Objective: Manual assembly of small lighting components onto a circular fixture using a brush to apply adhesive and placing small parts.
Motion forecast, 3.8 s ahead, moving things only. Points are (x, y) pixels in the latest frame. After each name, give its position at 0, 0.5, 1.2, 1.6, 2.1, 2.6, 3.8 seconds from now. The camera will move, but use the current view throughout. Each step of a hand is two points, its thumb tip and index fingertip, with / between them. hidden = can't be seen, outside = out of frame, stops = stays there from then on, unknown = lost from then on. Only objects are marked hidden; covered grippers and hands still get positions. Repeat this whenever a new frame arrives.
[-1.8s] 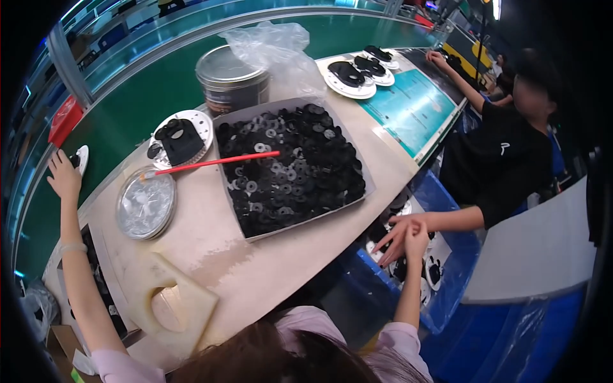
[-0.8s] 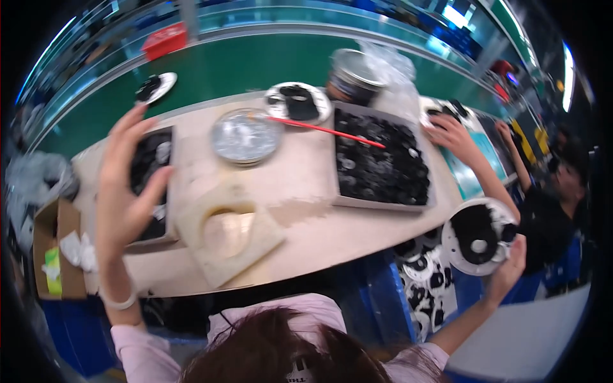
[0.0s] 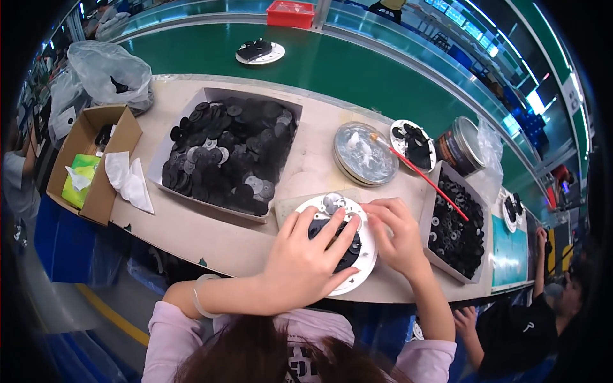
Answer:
large dark plastic gear: hidden hidden hidden (257, 146) (335, 167) (350, 215) (346, 219)
left hand: (352, 269)/(358, 222) (354, 264)/(343, 215) (361, 267)/(348, 220) (358, 268)/(346, 218) (338, 278)/(333, 228) (348, 280)/(352, 231) (333, 270)/(342, 227)
right hand: (372, 219)/(365, 207) (330, 166)/(317, 147) (273, 174)/(270, 162) (269, 142)/(264, 139) (347, 169)/(351, 175) (352, 218)/(362, 227) (478, 227)/(479, 223)

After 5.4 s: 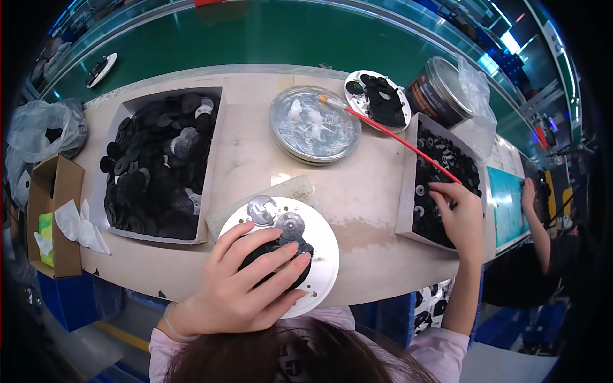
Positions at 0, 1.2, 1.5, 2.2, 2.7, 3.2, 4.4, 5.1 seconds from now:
red-handled brush: (396, 137) (396, 137) (396, 137) (396, 137) (396, 137) (413, 121) (433, 142) (438, 177)
small black plastic gear: (432, 190) (305, 238) (305, 240) hidden hidden hidden hidden hidden
right hand: (435, 193)/(438, 185) (311, 237)/(317, 233) (310, 238)/(337, 216) (374, 194)/(360, 188) (444, 178)/(434, 184) (411, 121)/(411, 107) (463, 141)/(451, 141) (486, 160)/(472, 162)

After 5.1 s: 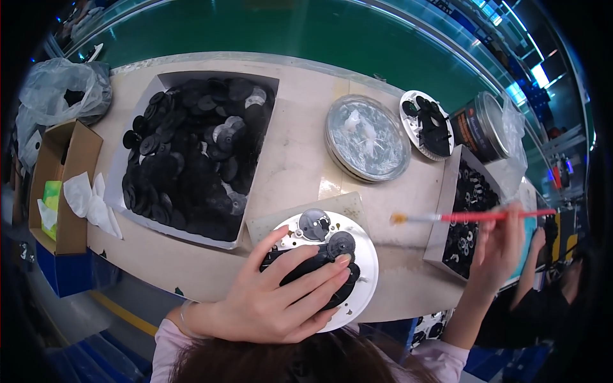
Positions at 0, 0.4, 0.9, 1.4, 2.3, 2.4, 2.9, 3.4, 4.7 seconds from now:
white round plate with black mechanism: (321, 271) (315, 271) (313, 271) hidden hidden hidden hidden (317, 263) (270, 152)
red-handled brush: (477, 216) (447, 311) (448, 306) (452, 321) (457, 271) (449, 293) (456, 321) (470, 260) (413, 174)
right hand: (519, 208)/(507, 207) (460, 338)/(478, 315) (465, 333)/(477, 314) (469, 345)/(477, 323) (492, 269)/(483, 269) (477, 302)/(473, 294) (478, 330)/(479, 321) (500, 255)/(490, 255) (446, 203)/(446, 182)

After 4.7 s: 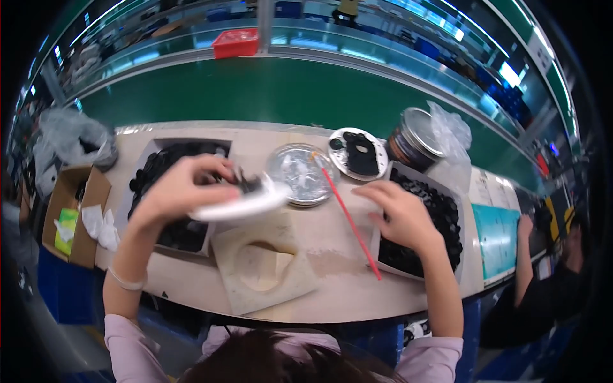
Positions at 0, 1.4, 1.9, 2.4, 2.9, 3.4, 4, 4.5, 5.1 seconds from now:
white round plate with black mechanism: (241, 199) (145, 106) stops
white round plate with black mechanism: hidden (479, 307) (289, 266) (269, 270) stops
large dark plastic gear: hidden hidden hidden hidden hidden hidden hidden (198, 179) (269, 214)
left hand: (232, 195)/(231, 179) (252, 172)/(275, 122) (291, 290)/(284, 246) (279, 295)/(274, 254) (284, 298)/(275, 256) (286, 300)/(277, 253) stops
right hand: (380, 213)/(370, 194) (477, 334)/(493, 316) (337, 265)/(335, 254) (317, 267)/(306, 243) (317, 261)/(306, 245) (209, 190)/(212, 174) (222, 187)/(222, 177) (207, 179)/(204, 171) (284, 209)/(283, 205)

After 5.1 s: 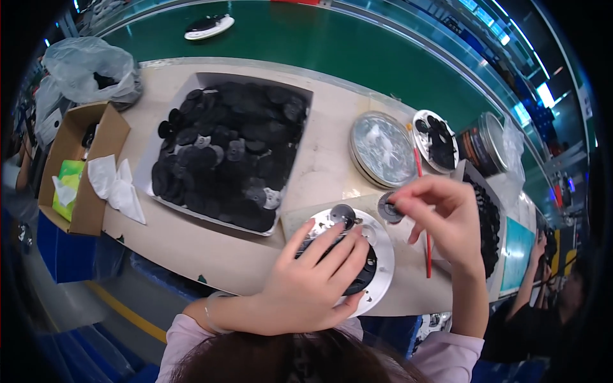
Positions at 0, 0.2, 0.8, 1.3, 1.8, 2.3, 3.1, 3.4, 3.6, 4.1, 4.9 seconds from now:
large dark plastic gear: (391, 208) (381, 231) (366, 238) (363, 239) stops
medium black plastic gear: hidden hidden hidden hidden hidden hidden hidden hidden (488, 224) (383, 267) (370, 259)
left hand: (357, 294)/(361, 242) (356, 299)/(358, 244) (352, 296)/(362, 247) (351, 296)/(365, 253) (350, 296)/(362, 256) (352, 299)/(363, 257) (345, 295)/(357, 252) (344, 292)/(359, 251) (343, 289)/(359, 250) (341, 293)/(353, 257) (346, 296)/(351, 270)
right hand: (396, 201)/(390, 193) (387, 225)/(388, 220) (367, 235)/(377, 241) (363, 237)/(372, 243) (363, 241)/(373, 244) (363, 241)/(372, 244) (491, 206)/(495, 197) (484, 228)/(489, 222) (488, 224)/(491, 223) (385, 258)/(386, 261) (370, 251)/(377, 256)

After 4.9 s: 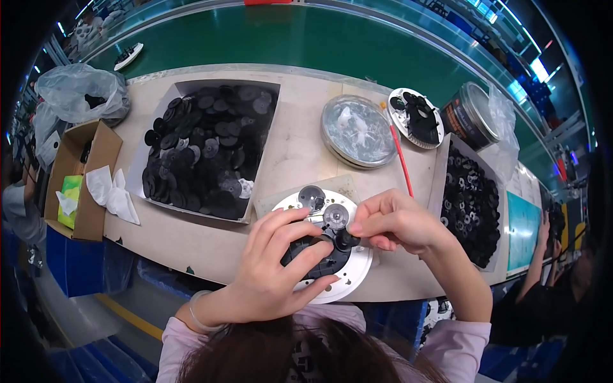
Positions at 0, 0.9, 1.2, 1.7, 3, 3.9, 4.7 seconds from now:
small black plastic gear: hidden (467, 189) (428, 210) (357, 224) (327, 236) (321, 151) (377, 191)
left hand: (328, 279)/(327, 249) (325, 274)/(344, 249) (325, 276)/(341, 252) stops
right hand: (348, 230)/(358, 235) (464, 195)/(468, 193) (435, 209)/(427, 199) (364, 222)/(365, 219) (338, 238)/(360, 232) (341, 153)/(334, 140) (378, 201)/(385, 197)

